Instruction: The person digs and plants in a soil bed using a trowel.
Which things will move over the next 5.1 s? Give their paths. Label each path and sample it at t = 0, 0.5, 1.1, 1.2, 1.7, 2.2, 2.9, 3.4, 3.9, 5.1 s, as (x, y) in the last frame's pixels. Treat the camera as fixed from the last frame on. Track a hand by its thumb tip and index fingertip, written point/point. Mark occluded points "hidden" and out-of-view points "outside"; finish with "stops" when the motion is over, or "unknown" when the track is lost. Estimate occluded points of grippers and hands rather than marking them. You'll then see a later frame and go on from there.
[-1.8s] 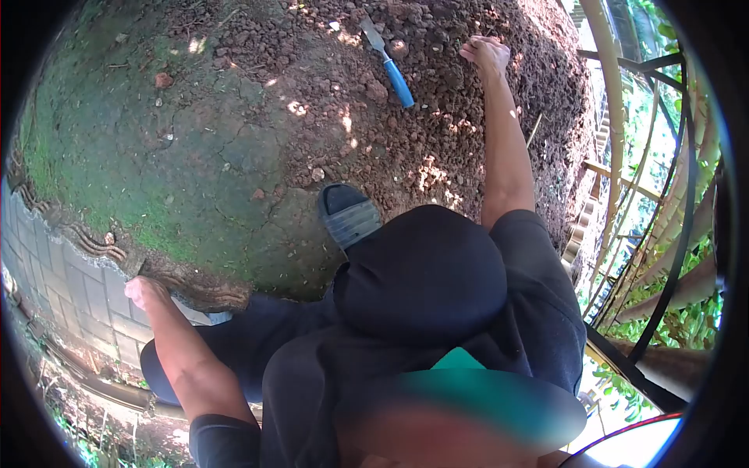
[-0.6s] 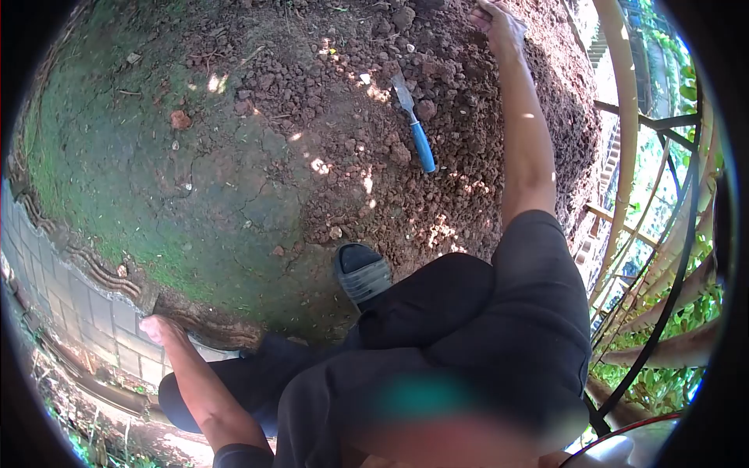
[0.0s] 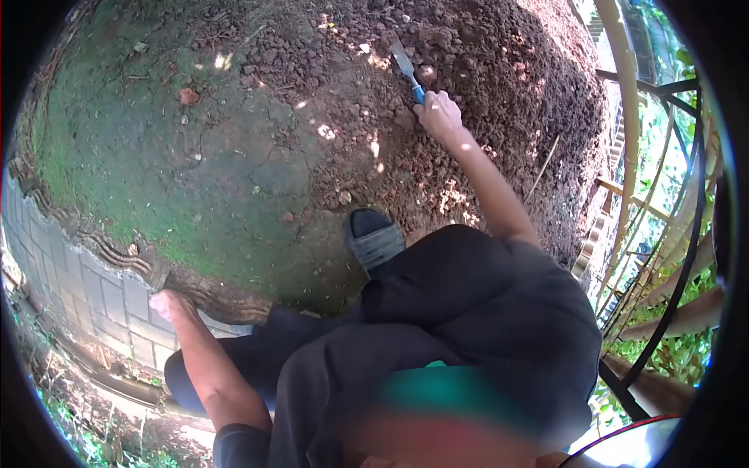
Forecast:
blue-handled trowel: (414, 84) (417, 90) (404, 70) (400, 57) (428, 15) (420, 46) (419, 68) (395, 32) (449, 34) (371, 52)
left hand: (171, 294)/(170, 298) (275, 171)/(272, 160) (338, 207)/(332, 194) (327, 210)/(320, 198) (319, 236)/(311, 214) (335, 227)/(331, 209) (321, 213)/(315, 194) (426, 75)/(419, 82) (349, 214)/(349, 208) (369, 229)/(368, 212)
right hand: (418, 105)/(429, 103) (419, 106)/(419, 109) (405, 90)/(406, 82) (404, 78)/(405, 74) (428, 16)/(428, 12) (423, 56)/(425, 51) (432, 78)/(430, 79) (399, 39)/(403, 38) (451, 39)/(449, 36) (391, 57)/(391, 56)

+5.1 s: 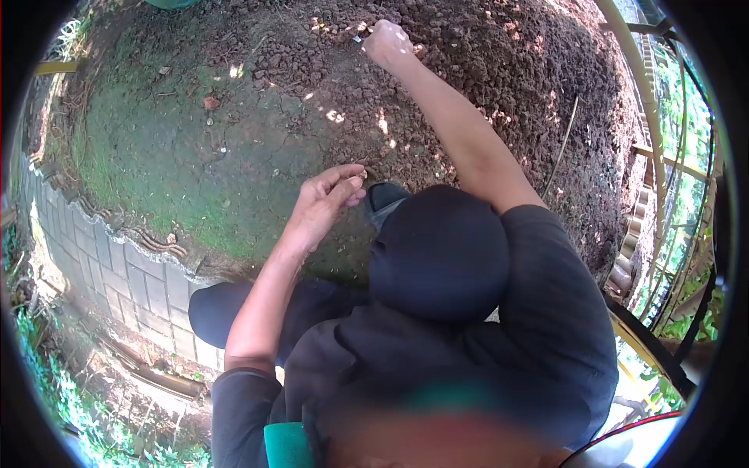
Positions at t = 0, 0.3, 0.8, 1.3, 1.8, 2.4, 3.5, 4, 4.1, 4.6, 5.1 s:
blue-handled trowel: (358, 40) (357, 36) (366, 38) (364, 39) (375, 35) (365, 36) (387, 36) (361, 83) (341, 97) (341, 97) (346, 102)
left hand: (358, 178)/(362, 168) (356, 185)/(358, 172) (337, 216)/(334, 193) (328, 214)/(322, 195) (331, 214)/(323, 192) (338, 207)/(330, 186) (344, 200)/(339, 180) (343, 192)/(339, 174) (335, 197)/(330, 178) (345, 202)/(338, 181) (331, 198)/(326, 176)
right hand: (370, 37)/(373, 37) (368, 38)/(370, 38) (361, 36)/(369, 39) (364, 39)/(373, 51) (375, 30)/(378, 37) (368, 34)/(371, 41) (395, 36)/(393, 42) (392, 63)/(398, 68) (383, 27)/(391, 29) (344, 21)/(345, 27) (372, 112)/(377, 100)

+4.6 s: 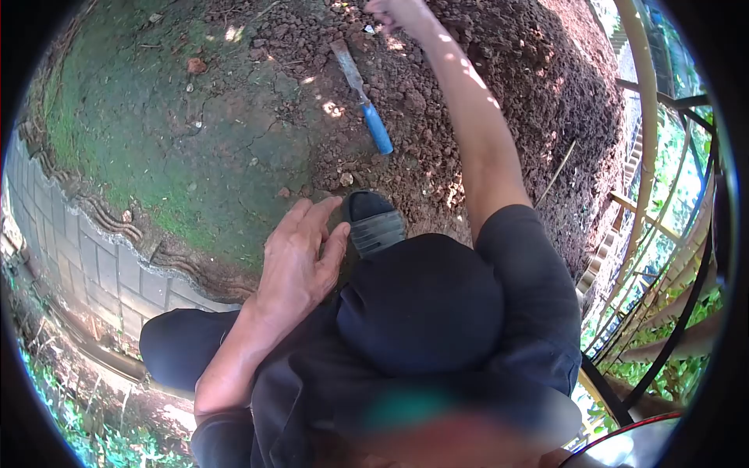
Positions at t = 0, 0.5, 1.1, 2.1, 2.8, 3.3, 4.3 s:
blue-handled trowel: (365, 101) (370, 108) (455, 104) (414, 24) (410, 36) (429, 86) (466, 60)
left hand: (344, 230)/(338, 202) (330, 225)/(327, 196) (137, 282)/(120, 241) (125, 210)/(96, 235) stops
right hand: (375, 7)/(373, 14) (378, 116)/(386, 104) (453, 87)/(458, 87) (424, 40)/(423, 44) (410, 45)/(417, 58) (437, 89)/(439, 103) (469, 55)/(462, 62)

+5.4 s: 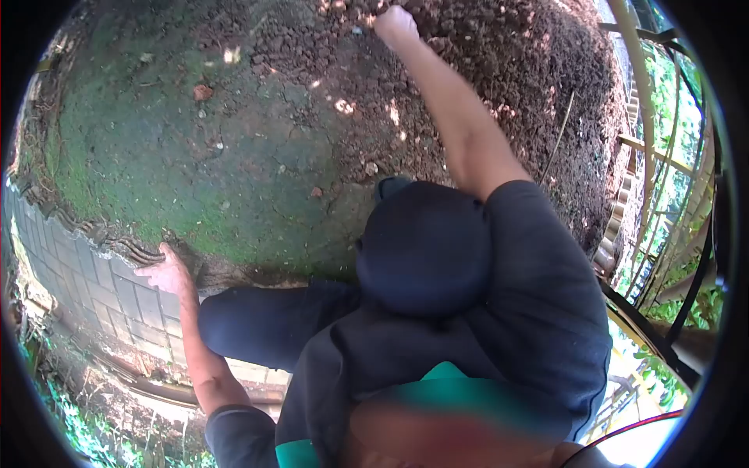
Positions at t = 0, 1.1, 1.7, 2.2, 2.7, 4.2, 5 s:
blue-handled trowel: (382, 12) hidden (441, 16) (453, 19) (466, 23) (445, 46) (466, 50)
right hand: (379, 18)/(387, 23) (409, 46)/(410, 46) (443, 25)/(451, 29) (418, 43)/(417, 40) (467, 38)/(467, 29) (439, 55)/(448, 53) (465, 57)/(460, 56)

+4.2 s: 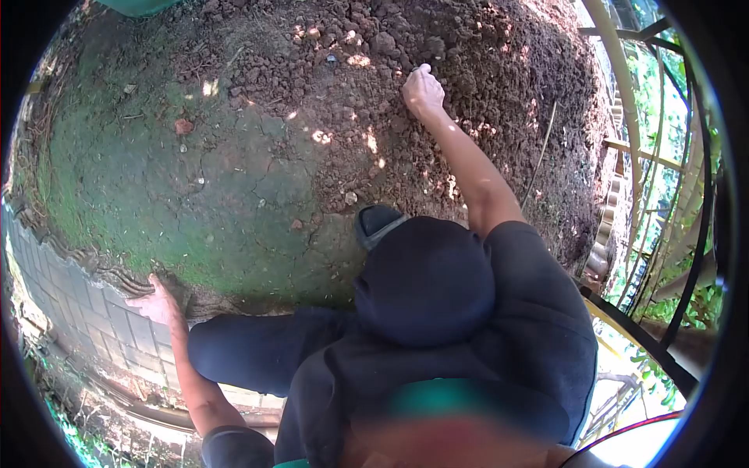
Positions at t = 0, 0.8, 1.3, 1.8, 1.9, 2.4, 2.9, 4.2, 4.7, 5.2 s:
blue-handled trowel: (421, 68) (440, 73) (410, 80) (393, 80) (399, 79) (458, 51) (454, 63) hidden hidden hidden
left hand: (149, 269)/(124, 300) (152, 271)/(126, 303) (152, 271)/(125, 303) (151, 272)/(125, 304) (151, 272)/(125, 304) (152, 272)/(126, 304) (155, 260)/(124, 262) (314, 274)/(298, 254) unknown
right hand: (415, 78)/(425, 75) (439, 80)/(434, 79) (406, 86)/(409, 89) (393, 84)/(397, 78) (400, 84)/(401, 79) (451, 66)/(448, 68) (442, 80)/(432, 92) outside/(401, 9) unknown

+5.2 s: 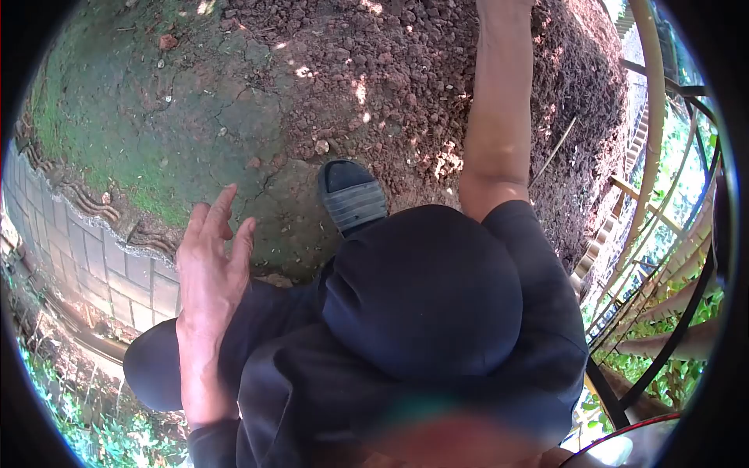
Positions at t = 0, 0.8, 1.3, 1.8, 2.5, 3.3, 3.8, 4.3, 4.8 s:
blue-handled trowel: hidden hidden hidden (431, 94) (561, 85) (461, 56) (472, 36) outside (395, 15)
left hand: (249, 223)/(234, 187) (254, 222)/(242, 187) (270, 210)/(261, 178) (271, 207)/(262, 175) (328, 147)/(321, 139) (61, 254)/(59, 234) (118, 225)/(103, 244) (108, 196)/(114, 228) (109, 195)/(115, 226)

